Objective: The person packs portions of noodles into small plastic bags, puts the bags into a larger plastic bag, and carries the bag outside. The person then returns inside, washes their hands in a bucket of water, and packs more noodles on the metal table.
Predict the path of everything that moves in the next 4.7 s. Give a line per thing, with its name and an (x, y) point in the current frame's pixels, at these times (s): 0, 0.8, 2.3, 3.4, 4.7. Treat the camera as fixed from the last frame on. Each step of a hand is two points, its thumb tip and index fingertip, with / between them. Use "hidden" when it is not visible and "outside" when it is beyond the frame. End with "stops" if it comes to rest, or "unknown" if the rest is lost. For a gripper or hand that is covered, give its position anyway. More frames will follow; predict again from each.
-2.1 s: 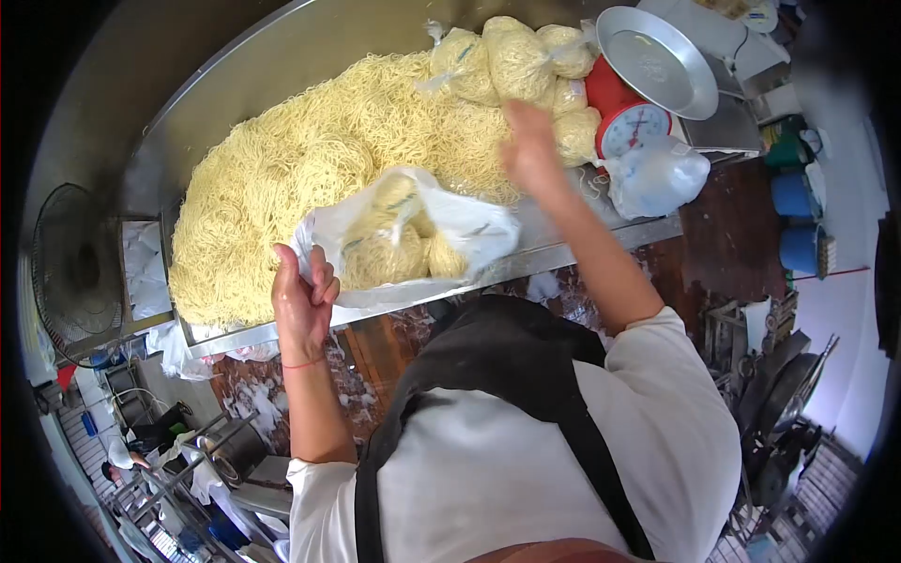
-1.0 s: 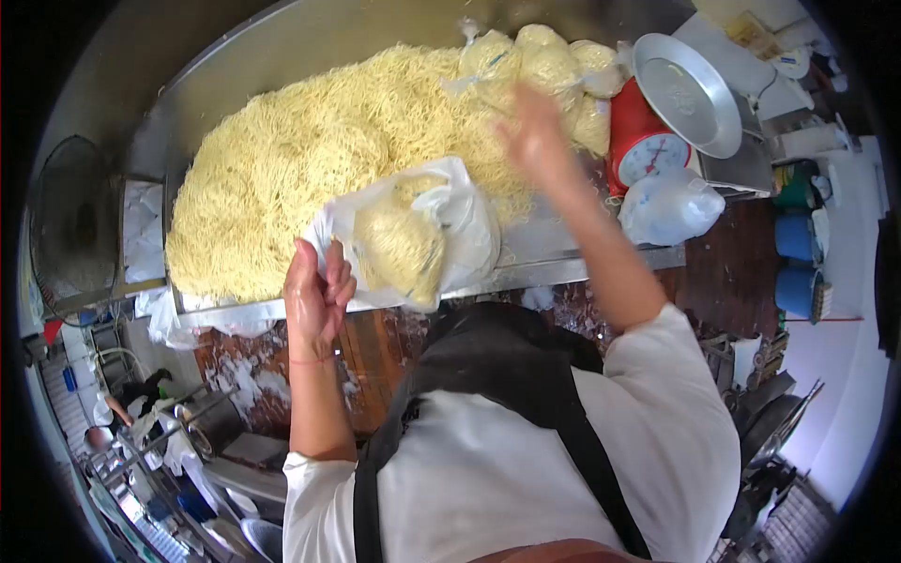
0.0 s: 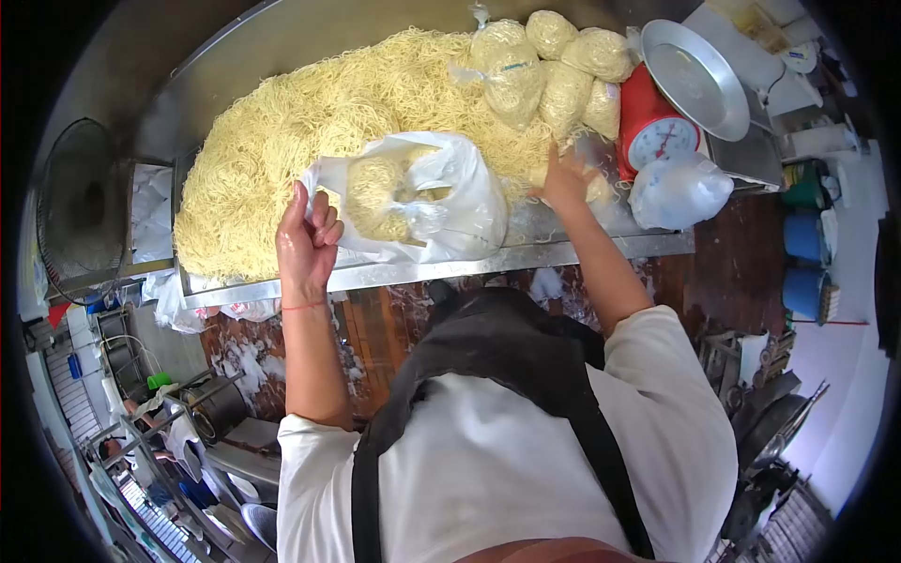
large white plastic carrier bag: (420, 200) (397, 209) (473, 177) (469, 160) (450, 185)
small bag of noodles with blue print: (512, 87) (512, 87) (508, 82) (439, 235) (443, 260)
small clear bag of noodles: (584, 180) (491, 167) (495, 174) (441, 142) (413, 194)
left hand: (293, 182)/(311, 200) (322, 183)/(331, 193) (374, 146)/(405, 146) (364, 135)/(414, 133) (395, 177)/(395, 170)
right hand: (533, 187)/(560, 142) (501, 137)/(481, 139) (476, 97)/(470, 76) (418, 218)/(407, 184) (434, 182)/(417, 159)

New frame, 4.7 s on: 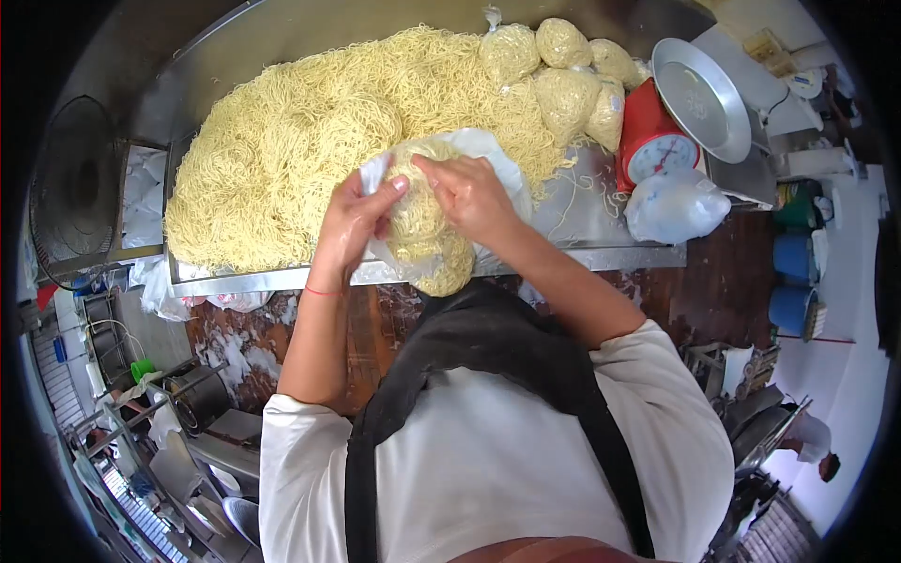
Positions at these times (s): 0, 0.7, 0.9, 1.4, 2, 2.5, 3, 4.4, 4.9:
large white plastic carrier bag: (458, 190) (461, 194) (458, 206) (443, 206) (471, 191) (477, 178) (487, 183) (481, 188) (480, 184)
small bag of noodles with blue print: (442, 263) (428, 244) (389, 263) (389, 263) (389, 263) (389, 263) (389, 263) (526, 180) (533, 203)
small clear bag of noodles: (420, 197) (462, 154) (467, 148) (464, 138) (464, 133) (489, 181) (533, 171) hidden (516, 156)
left hand: (403, 179)/(402, 171) (427, 198)/(417, 172) (444, 187)/(429, 154) (387, 207)/(376, 178) (487, 83)/(479, 88) (526, 123)/(522, 123) (511, 188)/(517, 148) (510, 218)/(507, 170) (544, 245)/(572, 212)
right hand: (440, 186)/(425, 161) (466, 220)/(482, 205) (469, 216)/(481, 206) (483, 191)/(486, 190) (562, 153)/(553, 149) (566, 132)/(564, 129) (576, 145)/(567, 134) (574, 176)/(566, 160) (560, 164)/(555, 152)

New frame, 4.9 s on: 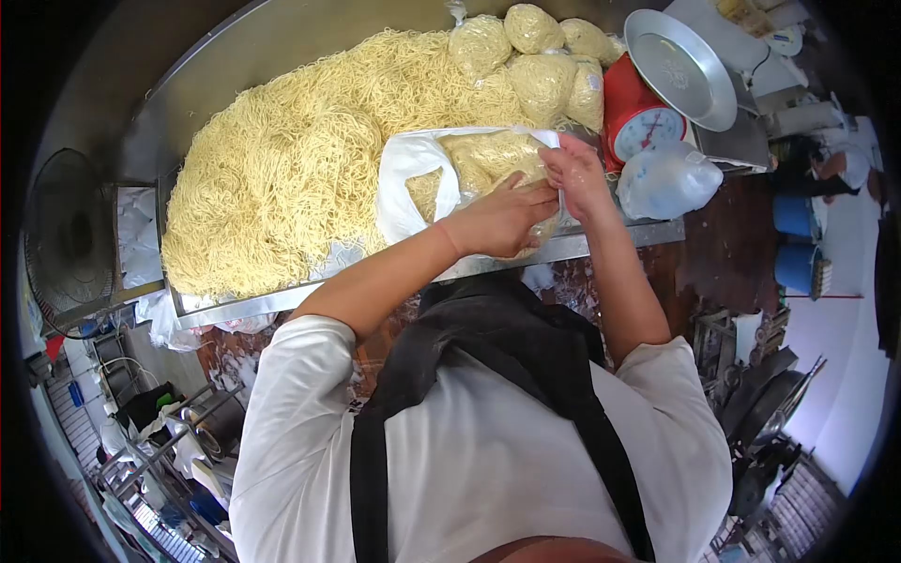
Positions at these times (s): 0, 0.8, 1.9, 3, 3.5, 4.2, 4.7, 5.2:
large white plastic carrier bag: (462, 186) (449, 210) (455, 158) (442, 172) (452, 174) (429, 216) (420, 224) (431, 214)
small knotted bag of noodles: (479, 45) (479, 45) (479, 45) (479, 45) (482, 55) (429, 142) (407, 162) (420, 127)
small bag of noodles: (532, 28) (532, 28) (527, 22) (407, 189) (419, 194) (396, 220) (397, 219) (410, 209)
small bag of noodles with blue print: (518, 197) (489, 204) (492, 143) (479, 148) (489, 150) (474, 201) (459, 199) (477, 191)
left hand: (534, 238)/(559, 201) (352, 161)/(365, 181) (343, 191)/(370, 180) (325, 207)/(373, 185) (354, 227)/(385, 199) (322, 176)/(357, 156) (324, 157)/(352, 145) (332, 174)/(367, 168)
right hand: (541, 155)/(534, 142) (559, 137)/(547, 148) (548, 28)/(546, 30) (427, 57)/(426, 43) (468, 16)/(474, 15) (413, 104)/(423, 66) (405, 168)/(369, 159) (378, 118)/(386, 108)

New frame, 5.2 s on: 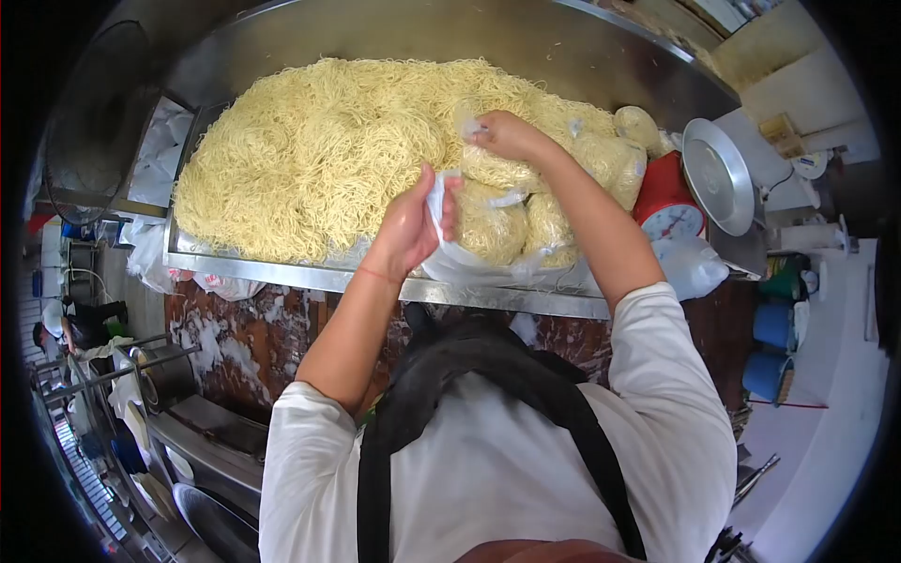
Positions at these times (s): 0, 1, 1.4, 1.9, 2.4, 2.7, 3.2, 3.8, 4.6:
large white plastic carrier bag: (504, 236) (510, 239) (509, 241) (503, 228) (519, 219) (517, 218) (551, 224) (531, 263) (714, 408)
small knotted bag of noodles: (498, 159) (486, 194) (478, 189) (466, 199) (472, 196) (498, 187) hidden hidden hidden
small bag of noodles: (489, 225) (485, 249) (488, 251) (482, 247) (488, 252) (499, 248) hidden hidden hidden
small bag of noodles with blue print: (552, 229) (557, 215) (560, 231) (554, 203) (569, 204) (571, 223) (569, 279) hidden hidden
left hand: (429, 167)/(459, 175) (451, 173)/(454, 179) (410, 183)/(435, 189) (428, 201)/(433, 201) (434, 216)/(446, 204) (444, 211)/(457, 202) (546, 257)/(539, 241) (439, 208)/(449, 215) (650, 348)/(647, 348)
right hand: (468, 136)/(474, 130) (439, 175)/(437, 145) (456, 179)/(464, 156) (437, 177)/(444, 167) (462, 202)/(469, 159) (588, 191)/(597, 170) (559, 218)/(544, 187) (622, 293)/(607, 273) (769, 437)/(773, 426)

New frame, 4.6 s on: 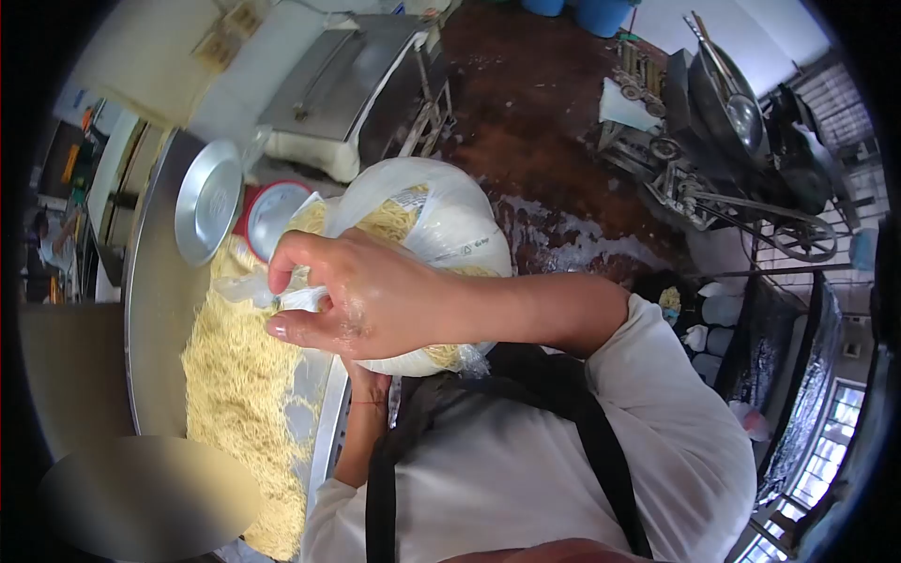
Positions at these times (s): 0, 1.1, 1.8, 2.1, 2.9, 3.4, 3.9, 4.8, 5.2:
large white plastic carrier bag: (420, 253) outside outside outside outside outside (759, 28) (821, 93) (837, 127)
left hand: (343, 326)/(361, 311) outside outside outside outside outside (742, 21)/(745, 29) unknown
right hand: (283, 329)/(291, 284) outside outside outside outside outside (760, 9)/(760, 14) (816, 81)/(816, 85) (835, 117)/(834, 120)

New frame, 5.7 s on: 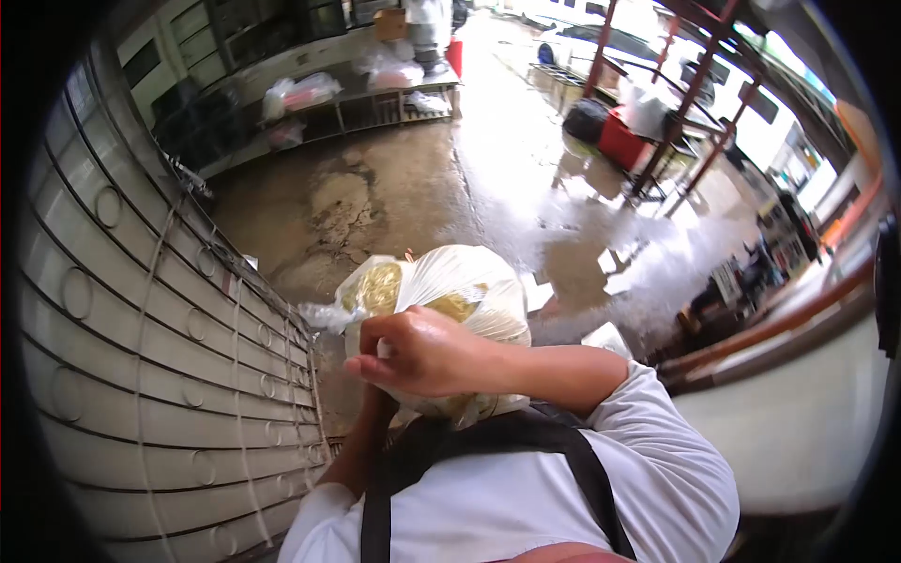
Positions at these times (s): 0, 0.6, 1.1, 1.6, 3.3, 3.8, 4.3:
large white plastic carrier bag: (443, 327) (428, 125) (414, 68) (386, 53) (337, 36) (363, 63) (362, 61)
right hand: (358, 364)/(379, 356) (402, 100)/(409, 109) (396, 47)/(399, 53) (373, 38)/(375, 43) (336, 35)/(335, 36) (368, 58)/(370, 58) (367, 52)/(369, 52)

